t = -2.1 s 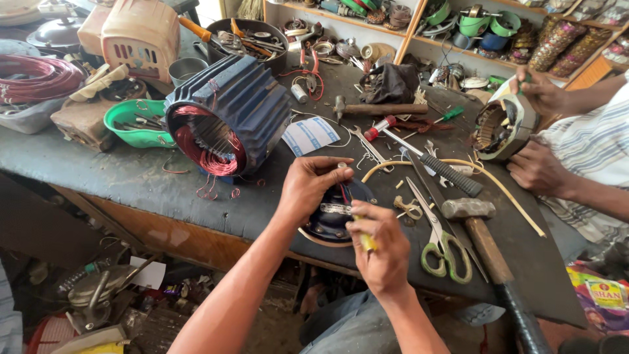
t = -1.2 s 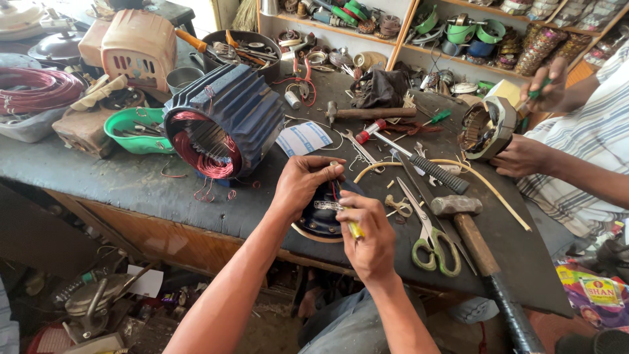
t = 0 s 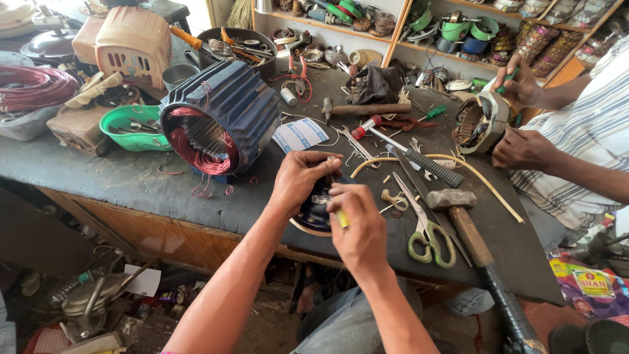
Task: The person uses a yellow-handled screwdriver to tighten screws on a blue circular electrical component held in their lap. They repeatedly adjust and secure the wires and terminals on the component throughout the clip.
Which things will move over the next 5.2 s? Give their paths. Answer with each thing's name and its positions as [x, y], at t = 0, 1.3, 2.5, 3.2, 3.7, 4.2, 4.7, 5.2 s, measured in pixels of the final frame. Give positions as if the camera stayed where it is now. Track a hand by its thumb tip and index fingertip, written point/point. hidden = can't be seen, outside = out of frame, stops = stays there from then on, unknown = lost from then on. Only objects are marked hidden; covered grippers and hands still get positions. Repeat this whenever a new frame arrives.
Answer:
yellow-handled screwdriver: [341, 214] [359, 191] [359, 190] [347, 186] [353, 202] [349, 186] [361, 197] [357, 209]
left hand: [339, 161]/[342, 158] [334, 162]/[341, 156] [345, 116]/[361, 142] [339, 119]/[350, 153] [351, 127]/[357, 160] [352, 129]/[358, 159] [352, 132]/[356, 163] [356, 138]/[358, 167]
right hand: [332, 209]/[334, 205] [352, 197]/[353, 180] [361, 200]/[357, 181] [357, 203]/[349, 189] [355, 211]/[353, 192] [376, 195]/[353, 184] [361, 208]/[349, 194] [354, 215]/[348, 196]

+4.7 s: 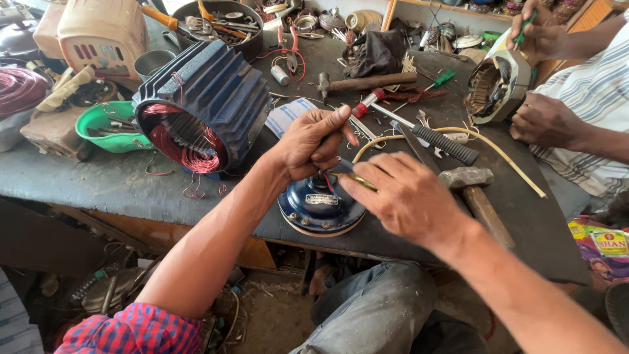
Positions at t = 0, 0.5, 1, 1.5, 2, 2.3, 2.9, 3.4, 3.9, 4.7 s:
yellow-handled screwdriver: [358, 180] [355, 193] [358, 168] [354, 195] [364, 193] [359, 189] [352, 180] [345, 176] [346, 176] [338, 168]
left hand: [342, 107]/[350, 141] [347, 114]/[353, 146] [344, 116]/[351, 146] [343, 114]/[352, 147] [332, 150]/[338, 138] [329, 155]/[334, 143] [329, 152]/[335, 141] stops
right hand: [359, 192]/[345, 178] [353, 200]/[345, 180] [374, 173]/[348, 171] [370, 205]/[353, 187] [365, 204]/[358, 179] [361, 196]/[354, 175] [357, 189]/[351, 172] [351, 188]/[347, 171] [348, 184]/[343, 167] [355, 184]/[344, 165]

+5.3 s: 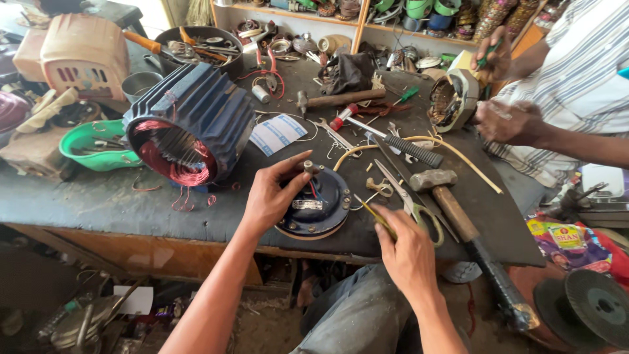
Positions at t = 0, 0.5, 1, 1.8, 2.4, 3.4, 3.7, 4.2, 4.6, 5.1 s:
blue circular fan motor: [313, 203] [318, 202] [313, 186] [309, 200] [304, 201] [319, 198] [312, 199] [306, 201] [298, 209] [299, 211]
yellow-handled screwdriver: [374, 214] [362, 199] [355, 176] [352, 210] [351, 213] [345, 216] [348, 215] [348, 217] stops
long green-handled screwdriver: [397, 102] [397, 102] [397, 102] [397, 102] [397, 102] [402, 96] [402, 98] [405, 58] [360, 15] [236, 26]
reddish-brown rag strip: [381, 110] [381, 110] [381, 110] [381, 110] [381, 110] [397, 105] [400, 107] [388, 84] [395, 48] [308, 82]
left hand: [308, 175]/[309, 151] [314, 192]/[301, 149] [310, 171]/[296, 136] [293, 189]/[306, 147] [373, 111]/[380, 101] [380, 120]/[384, 101] [380, 128]/[386, 108] [393, 91]/[391, 59] [352, 62]/[354, 27] [301, 95]/[285, 54]
right hand: [378, 223]/[374, 204] [340, 238]/[353, 198] [328, 208]/[345, 176] [329, 235]/[345, 202] [324, 231]/[339, 203] [336, 217]/[333, 206] [331, 222]/[333, 204] [321, 231]/[337, 203] [318, 240]/[335, 213] [322, 243]/[336, 214]

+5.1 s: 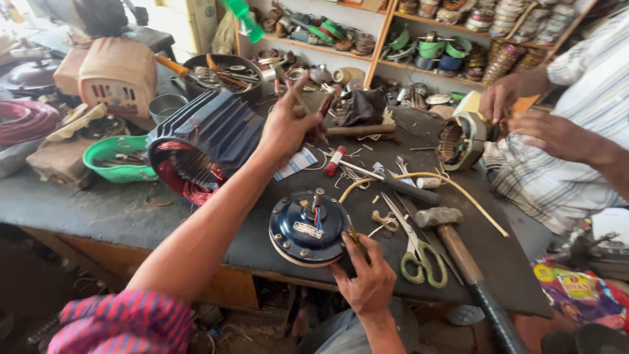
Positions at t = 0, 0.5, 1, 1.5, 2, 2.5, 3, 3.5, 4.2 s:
yellow-handled screwdriver: [357, 243] [357, 241] [357, 239] [355, 236] [355, 234] [355, 229] [353, 222] [349, 192] [330, 196]
long green-handled screwdriver: [267, 57] [308, 116] [212, 191] [198, 206] [204, 188] [209, 198] [208, 201] [193, 218] [185, 271]
reddish-brown rag strip: [327, 108] [352, 153] [347, 152] stops
left hand: [319, 119]/[308, 83] [332, 111]/[335, 115] [273, 181]/[284, 145] [269, 197]/[272, 151] [271, 187]/[281, 147] [265, 192]/[272, 151] [262, 191]/[270, 152] [264, 197]/[269, 155] [249, 224]/[244, 193]
right hand: [329, 262]/[345, 234] [330, 265]/[346, 235] [330, 263]/[345, 232] [331, 260]/[345, 230] [331, 260]/[345, 231] [332, 258]/[346, 230] [337, 257]/[344, 224] [339, 216]/[337, 191] [313, 205]/[319, 196]

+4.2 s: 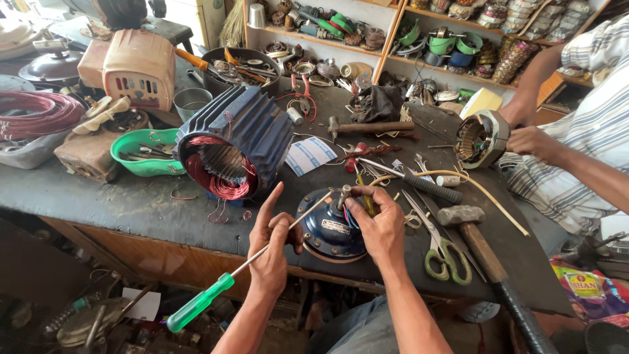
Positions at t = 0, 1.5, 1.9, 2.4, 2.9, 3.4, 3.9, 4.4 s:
blue circular fan motor: [334, 225] [337, 230] [333, 223] [330, 210] [327, 213] [336, 224] [337, 230] [339, 232]
yellow-handled screwdriver: [364, 193] [389, 221] [384, 230] [368, 212] [359, 209] [373, 222] [373, 221] [361, 208]
long green-handled screwdriver: [244, 265] hidden [300, 179] stops
left hand: [285, 218]/[279, 186] [348, 171]/[349, 150] [346, 181]/[354, 160] [343, 167]/[350, 145] [344, 170]/[350, 146] [355, 170]/[364, 149] [362, 145]/[376, 156] [355, 145]/[373, 160]
right hand: [347, 202]/[352, 192] [395, 233]/[389, 210] [378, 234]/[383, 220] [361, 213]/[366, 202] [350, 206]/[358, 196] [367, 223]/[369, 211] [374, 230]/[370, 212] [400, 218]/[371, 207]

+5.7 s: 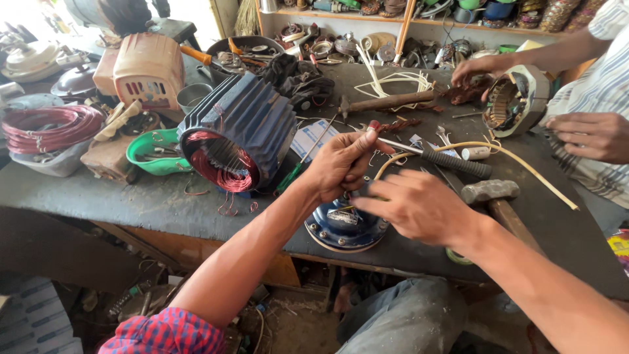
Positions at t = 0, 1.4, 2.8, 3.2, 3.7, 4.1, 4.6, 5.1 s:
yellow-handled screwdriver: [352, 206] [374, 197] [365, 193] [369, 184] [383, 195] [384, 201] [380, 198] [384, 213]
left hand: [371, 131]/[388, 151] [374, 134]/[383, 154] [376, 147]/[377, 165] [373, 146]/[375, 164] [371, 145]/[372, 166] [363, 173]/[369, 154] [350, 175]/[352, 148] [358, 192]/[356, 141]
right hand: [381, 210]/[358, 204] [383, 212]/[373, 190] [398, 203]/[370, 190] [394, 194]/[370, 187] [382, 207]/[374, 187] [383, 210]/[375, 192] [377, 208]/[369, 186] [381, 222]/[373, 200]

